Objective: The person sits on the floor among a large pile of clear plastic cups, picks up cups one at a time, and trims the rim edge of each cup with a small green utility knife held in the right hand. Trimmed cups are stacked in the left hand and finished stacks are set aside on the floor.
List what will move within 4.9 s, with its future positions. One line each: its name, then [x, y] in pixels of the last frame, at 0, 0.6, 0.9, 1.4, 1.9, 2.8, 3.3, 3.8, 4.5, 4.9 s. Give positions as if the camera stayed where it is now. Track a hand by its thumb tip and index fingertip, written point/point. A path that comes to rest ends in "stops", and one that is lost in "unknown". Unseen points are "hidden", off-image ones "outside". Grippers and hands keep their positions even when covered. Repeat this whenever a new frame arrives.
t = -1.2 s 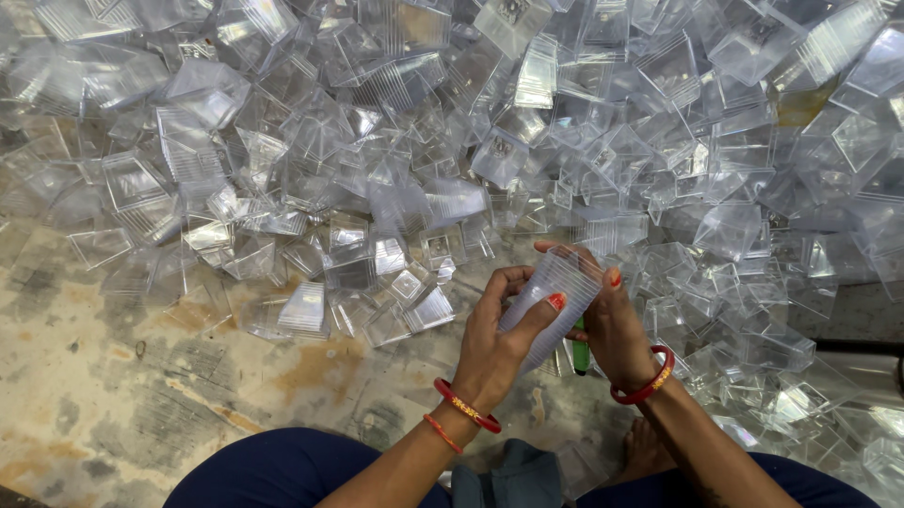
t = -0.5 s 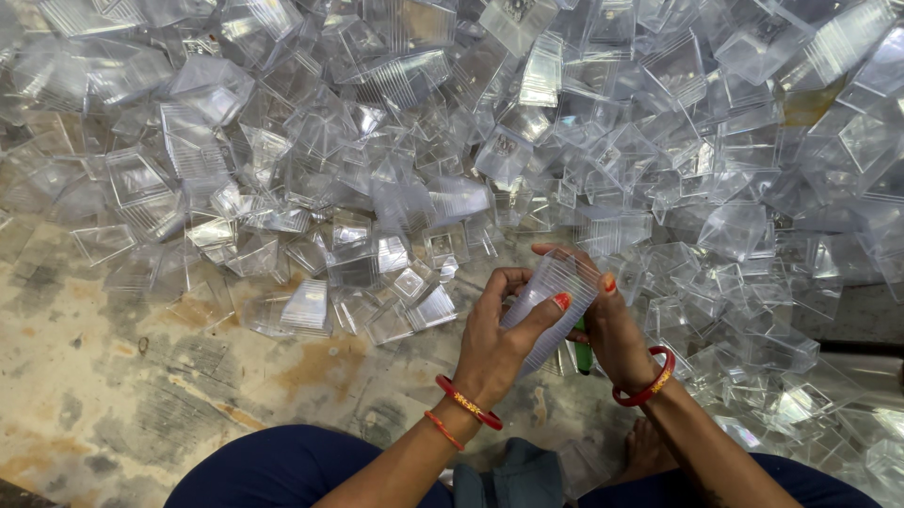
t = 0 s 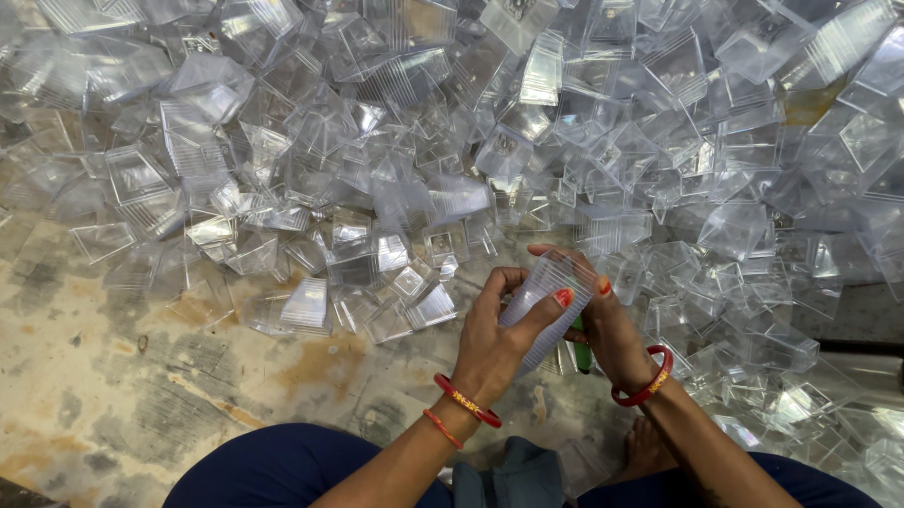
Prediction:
stack of clear plastic cups: [548, 306] [507, 295] [441, 263] [344, 380] outside outside outside outside outside [491, 488]
small green utility knife: [581, 346] [670, 248] [627, 269] [633, 329] [668, 422] outside outside outside [618, 433] [599, 430]
single clear plastic cup: hidden [577, 350] [577, 350] [577, 350] [595, 356] [630, 407] [620, 419] hidden hidden hidden
left hand: [557, 300]/[534, 284] [482, 248]/[513, 253] [409, 231]/[425, 202] [295, 354]/[337, 317] [472, 501]/[499, 427] outside outside outside outside/[576, 468] [477, 457]/[522, 411]
right hand: [611, 281]/[538, 253] [639, 228]/[628, 208] [594, 262]/[594, 252] [586, 342]/[600, 314] [630, 376]/[611, 376] [651, 477]/[650, 479] [646, 505]/[640, 497] outside [625, 417]/[585, 424] [607, 450]/[572, 410]

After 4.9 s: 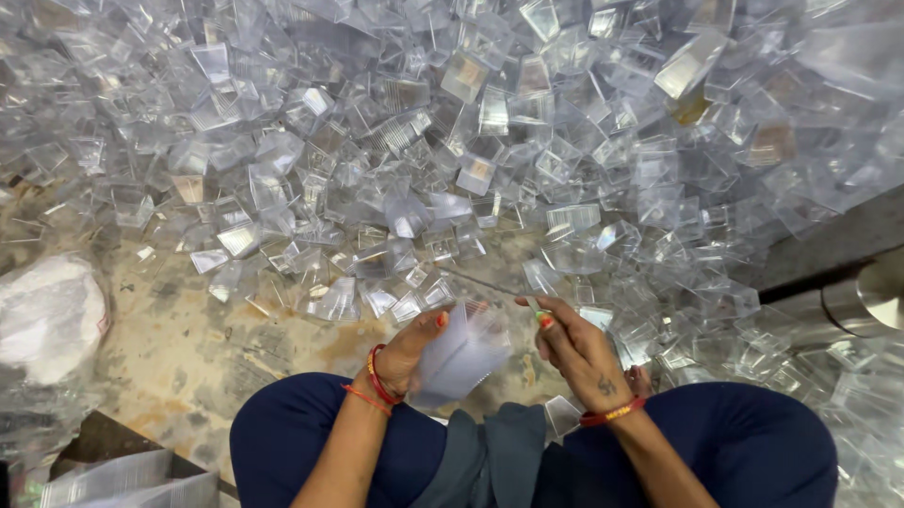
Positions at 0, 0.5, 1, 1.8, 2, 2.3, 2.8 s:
small green utility knife: [541, 315] [524, 338] [525, 347] stops
right hand: [545, 324]/[523, 307] [496, 369]/[520, 344] [496, 357]/[521, 360] [500, 359]/[503, 329] [498, 357]/[504, 332] [497, 353]/[511, 351] [506, 342]/[508, 351]

